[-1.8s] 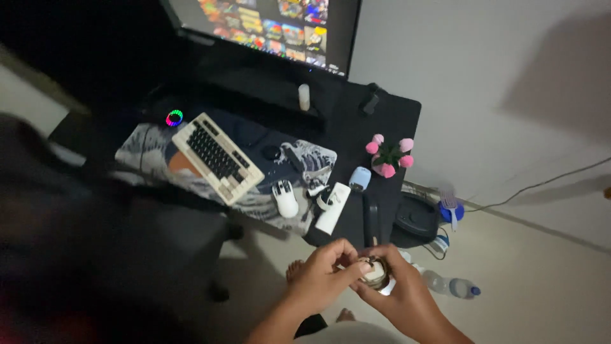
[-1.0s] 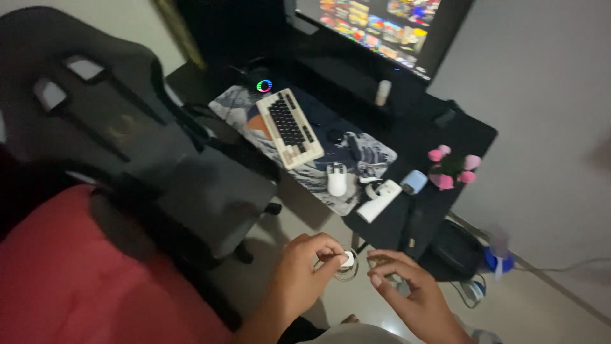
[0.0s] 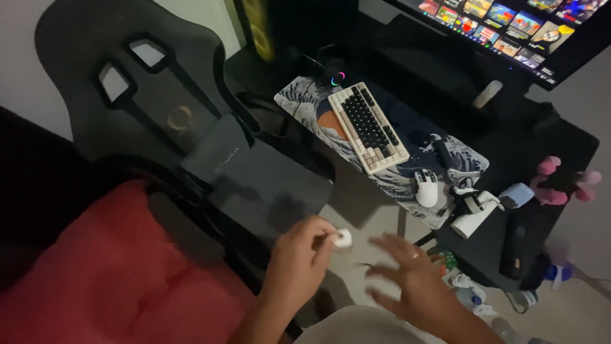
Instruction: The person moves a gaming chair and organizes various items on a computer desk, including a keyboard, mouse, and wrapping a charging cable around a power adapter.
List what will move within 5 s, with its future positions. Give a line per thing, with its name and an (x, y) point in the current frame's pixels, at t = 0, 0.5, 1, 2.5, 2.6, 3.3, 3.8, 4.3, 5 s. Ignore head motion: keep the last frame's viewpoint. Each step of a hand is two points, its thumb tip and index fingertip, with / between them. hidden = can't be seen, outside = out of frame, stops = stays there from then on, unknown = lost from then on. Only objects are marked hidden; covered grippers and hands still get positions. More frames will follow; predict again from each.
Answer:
white charger with beige cable: (343, 239) (335, 250) (330, 253) (451, 208) outside (518, 146) (487, 149) (477, 159) (477, 161)
left hand: (333, 239)/(332, 239) (319, 242)/(320, 241) (310, 247)/(312, 246) (277, 222)/(280, 231) (283, 214)/(281, 215) (356, 102)/(353, 104) (360, 4)/(348, 2) (325, 23)/(313, 11) (360, 55)/(357, 35)
right hand: (367, 293)/(366, 284) (355, 265)/(347, 221) (328, 285)/(333, 226) outside outside (515, 141)/(504, 152) (477, 168)/(475, 182) (475, 185)/(480, 191) (516, 163)/(514, 165)

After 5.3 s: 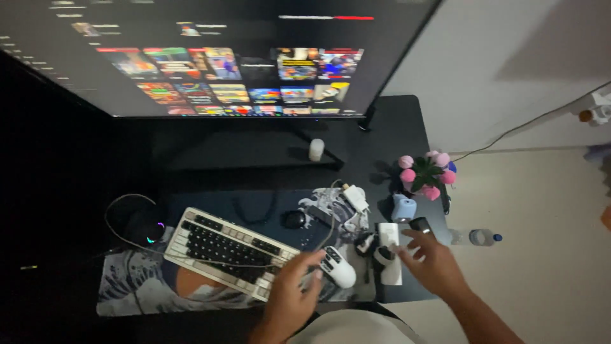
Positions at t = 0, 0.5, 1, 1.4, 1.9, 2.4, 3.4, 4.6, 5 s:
black charger with white cable: (384, 255) (393, 263) (432, 294) (438, 314) (414, 340) outside outside (479, 224) (474, 173)
left hand: (318, 272)/(323, 253) (391, 292)/(393, 276) (450, 307)/(432, 275) (453, 326)/(431, 293) (407, 341)/(400, 316) outside outside outside outside
right hand: (394, 249)/(401, 233) (402, 256)/(394, 251) (474, 280)/(450, 270) (459, 304)/(435, 271) outside outside outside (514, 244)/(488, 257) (471, 172)/(469, 164)

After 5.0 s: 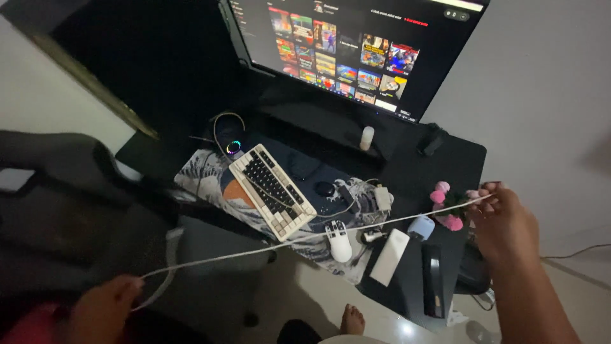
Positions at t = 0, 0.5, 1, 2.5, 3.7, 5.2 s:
black charger with white cable: (490, 195) (386, 193) (356, 183) (369, 190) stops
white charger with black cable: (372, 236) (372, 236) (372, 236) (369, 235) (401, 297) (391, 312)
left hand: (134, 285)/(141, 287) (185, 143)/(187, 136) (196, 103)/(203, 103) (307, 222)/(314, 223) (389, 305)/(383, 305) (386, 325)/(389, 305)
right hand: (491, 198)/(491, 191) (399, 187)/(387, 195) (355, 195)/(353, 204) (378, 252)/(381, 234) (396, 311)/(411, 318) (410, 309)/(411, 325)

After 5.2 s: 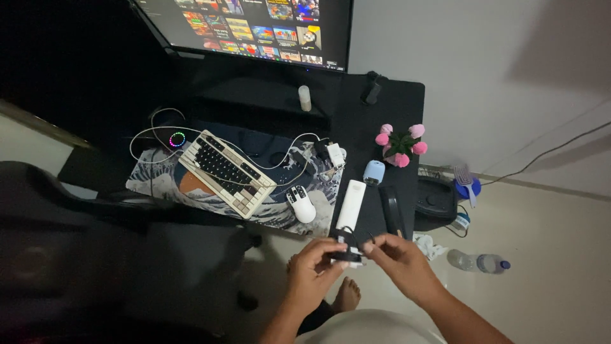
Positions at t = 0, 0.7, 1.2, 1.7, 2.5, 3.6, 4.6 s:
white charger with black cable: (347, 251) (306, 279) outside outside outside (244, 282) (202, 321)
left hand: (345, 264)/(344, 247) (296, 285)/(299, 272) outside outside outside outside (221, 336)/(223, 331)
right hand: (366, 245)/(370, 259) (328, 241)/(326, 279) (213, 343)/outside outside outside (197, 308)/(204, 308) (207, 326)/(203, 322)

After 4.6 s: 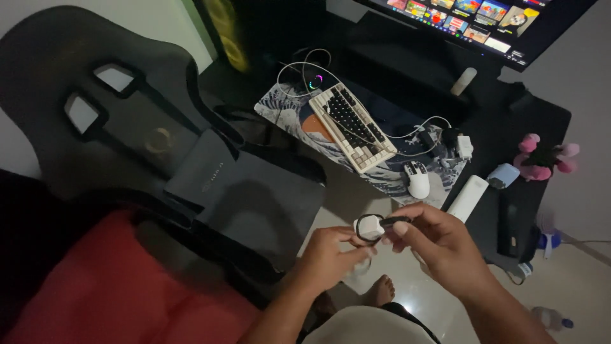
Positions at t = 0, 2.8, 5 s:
white charger with black cable: (369, 227) (470, 144) (451, 165)
left hand: (373, 249)/(370, 247) outside unknown
right hand: (397, 227)/(386, 224) (452, 193)/(447, 190) unknown

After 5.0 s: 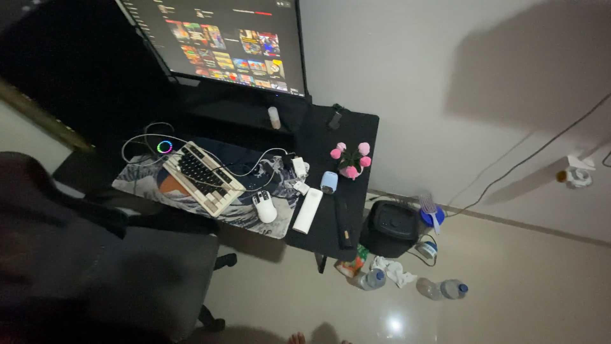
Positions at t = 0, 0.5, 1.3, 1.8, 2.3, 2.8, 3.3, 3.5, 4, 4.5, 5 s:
pot of pink flowers: (350, 160) (350, 160) (350, 160) (350, 160) (350, 160) (350, 160) (350, 160) (350, 160) (359, 151) (371, 113) (365, 112)

